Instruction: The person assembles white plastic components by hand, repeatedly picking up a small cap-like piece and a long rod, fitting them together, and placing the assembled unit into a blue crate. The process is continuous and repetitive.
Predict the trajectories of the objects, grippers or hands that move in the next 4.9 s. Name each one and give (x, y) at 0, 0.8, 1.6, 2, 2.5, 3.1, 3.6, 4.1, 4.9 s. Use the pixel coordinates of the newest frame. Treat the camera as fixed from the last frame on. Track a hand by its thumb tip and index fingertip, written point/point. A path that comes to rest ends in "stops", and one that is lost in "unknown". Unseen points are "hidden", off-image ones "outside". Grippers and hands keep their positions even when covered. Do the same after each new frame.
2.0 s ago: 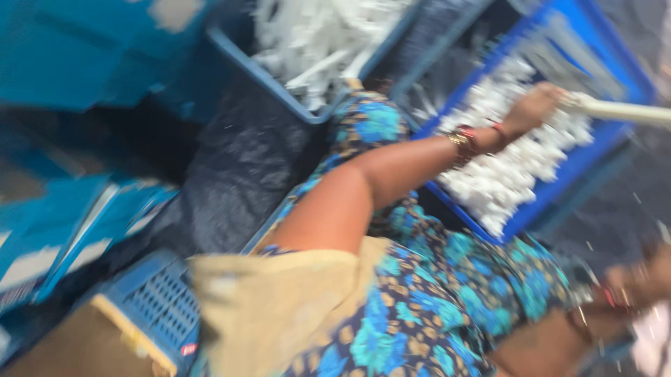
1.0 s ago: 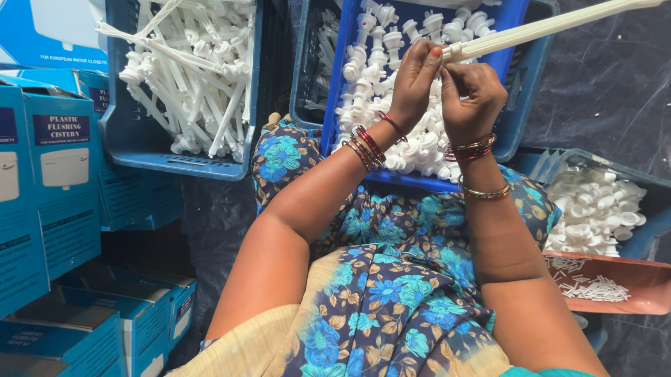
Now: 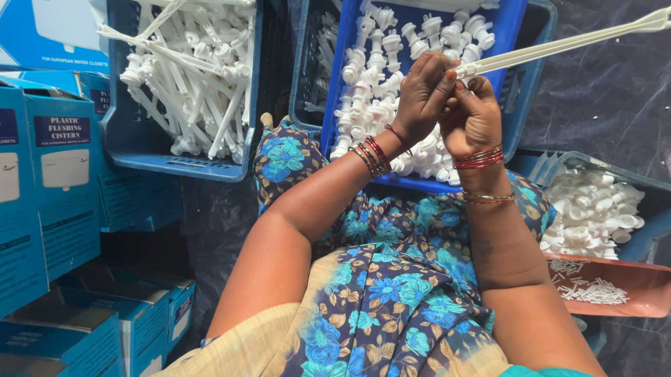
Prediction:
long white plastic rod: (564, 44) (509, 130) (502, 77) (342, 73) (138, 68) stops
white plastic cap piece: (455, 75) (447, 91) (433, 66) (268, 11) (184, 27) stops
long white plastic rod: hidden hidden hidden hidden hidden (475, 61) (467, 112) (532, 78) (449, 72)
white plastic cap piece: hidden hidden hidden hidden hidden (390, 47) (444, 77) (430, 65) (428, 77)
left hand: (452, 73)/(454, 67) (448, 85)/(444, 83) (422, 64)/(414, 50) (327, 25)/(279, 16) (364, 12)/(330, 7) (375, 13)/(347, 7) (455, 82)/(445, 55) (445, 73)/(436, 57) (455, 77)/(456, 71)
right hand: (460, 81)/(469, 81) (430, 110)/(452, 85) (432, 92)/(458, 58) (446, 68)/(465, 55) (424, 0)/outside (413, 56)/(413, 30) (469, 70)/(468, 66) (592, 56)/(528, 58) (446, 110)/(444, 114)

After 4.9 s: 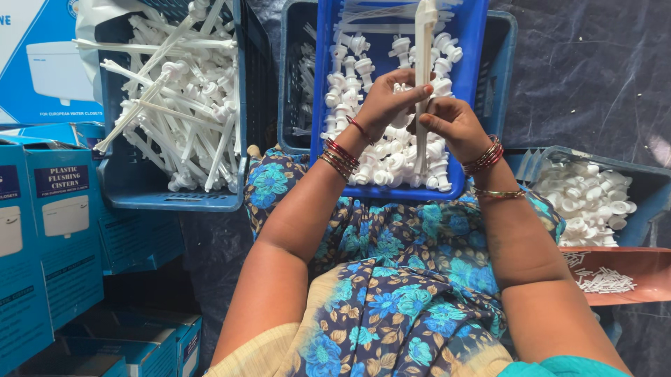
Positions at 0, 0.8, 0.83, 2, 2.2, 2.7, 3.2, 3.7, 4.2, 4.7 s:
long white plastic rod: (423, 86) (471, 63) (467, 80) (445, 84) (468, 108) stops
white plastic cap piece: (404, 92) (407, 85) (407, 85) (411, 81) (418, 83) stops
left hand: (428, 89)/(429, 84) (429, 96)/(412, 75) (427, 95)/(411, 73) (428, 91)/(417, 69) (432, 94)/(420, 73) (429, 93)/(425, 75) (430, 92)/(425, 74) (430, 94)/(427, 75) (430, 92)/(427, 72) (429, 93)/(423, 76)
right hand: (424, 120)/(423, 124) (470, 69)/(463, 59) (472, 68)/(464, 58) (436, 88)/(440, 77) (435, 91)/(440, 76) (429, 94)/(431, 78) stops

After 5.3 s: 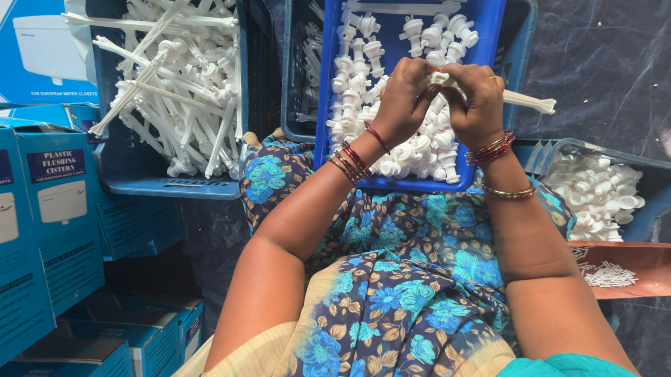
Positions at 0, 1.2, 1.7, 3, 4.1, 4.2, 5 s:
long white plastic rod: (496, 93) (514, 88) (484, 18) outside (522, 14) (522, 21) (523, 36)
white plastic cap piece: (433, 80) (430, 80) (409, 60) (404, 54) (413, 66) (414, 68) (435, 64)
left hand: (436, 88)/(433, 71) (427, 75)/(429, 75) (401, 49)/(411, 53) (399, 35)/(409, 41) (408, 57)/(414, 62) (412, 56)/(418, 62) (431, 63)/(431, 56)
right hand: (442, 88)/(441, 71) (439, 88)/(439, 70) (629, 168)/(626, 176) (589, 179)/(592, 176) (415, 79)/(420, 79) (416, 79)/(422, 81) (432, 71)/(437, 73)

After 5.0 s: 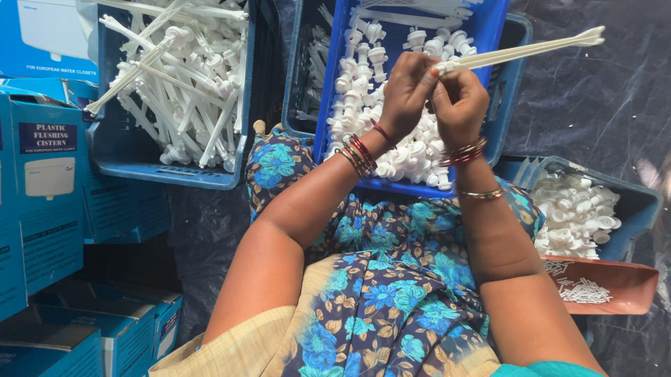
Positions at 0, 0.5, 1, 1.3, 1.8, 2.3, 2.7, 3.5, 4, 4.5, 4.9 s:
long white plastic rod: (521, 51) (492, 115) (493, 131) (491, 118) (470, 120) (476, 128) (478, 129) (477, 127) (477, 126) (479, 126) (483, 126)
white plastic cap piece: (437, 71) (434, 90) (437, 96) (423, 92) (404, 96) (403, 100) (402, 103) (404, 102) (405, 102) (408, 102) (411, 103)
left hand: (434, 70)/(434, 64) (432, 82)/(431, 75) (437, 84)/(432, 82) (438, 95)/(425, 78) (417, 108)/(410, 87) (419, 107)/(413, 88) (412, 114)/(413, 90) (415, 114)/(412, 89) (415, 113)/(412, 88) (416, 114)/(412, 89) (419, 115)/(416, 95)
right hand: (434, 77)/(439, 80) (416, 105)/(438, 83) (422, 99)/(447, 101) (425, 100)/(436, 85) (414, 112)/(423, 93) (417, 111)/(426, 92) (418, 116)/(427, 97) (419, 114)/(424, 93) (420, 113)/(424, 91) (419, 109)/(427, 92) (420, 109)/(433, 98)

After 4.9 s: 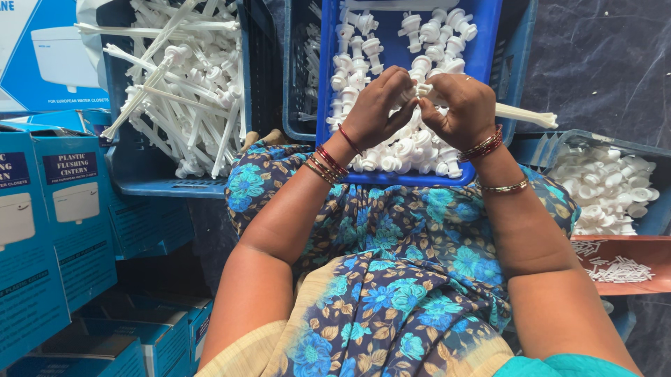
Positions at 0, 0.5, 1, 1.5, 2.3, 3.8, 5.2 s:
long white plastic rod: (490, 107) (490, 105) (306, 76) (137, 49) stops
white plastic cap piece: (411, 92) (415, 91) (261, 26) (202, 29) stops
long white plastic rod: hidden hidden hidden hidden outside (449, 68) (492, 84)
white plastic cap piece: hidden hidden hidden hidden (353, 24) (416, 64) (416, 80)
left hand: (417, 105)/(412, 85) (411, 105)/(410, 84) (277, 26)/(239, 24) (320, 35)/(316, 31) (342, 30)/(349, 27) (427, 78)/(423, 57) (423, 87)/(417, 67)
right hand: (417, 99)/(430, 86) (414, 98)/(427, 85) (452, 58)/(467, 36) (412, 36)/(412, 17) (394, 17)/outside (444, 78)/(449, 57) (430, 86)/(428, 68)

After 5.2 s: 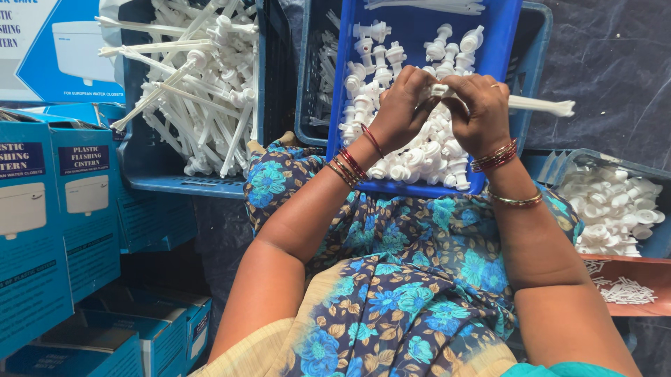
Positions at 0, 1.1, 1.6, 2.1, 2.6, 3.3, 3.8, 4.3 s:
long white plastic rod: (505, 101) (526, 60) (501, 21) (507, 14) (506, 18) (538, 28) (543, 39) (523, 38)
white plastic cap piece: (430, 92) (419, 79) (409, 69) (408, 66) (407, 70) (431, 76) (439, 76) (426, 85)
left hand: (436, 99)/(432, 80) (415, 72)/(426, 74) (404, 56)/(413, 60) (404, 50)/(412, 58) (403, 53)/(413, 60) (429, 61)/(434, 71) (436, 73)/(439, 79) (430, 85)/(431, 77)
right hand: (443, 99)/(443, 81) (495, 73)/(524, 45) (552, 252)/(569, 251) (508, 249)/(524, 245) (571, 230)/(574, 234) (440, 86)/(444, 77) (444, 86)/(446, 89) (436, 91)/(431, 88)

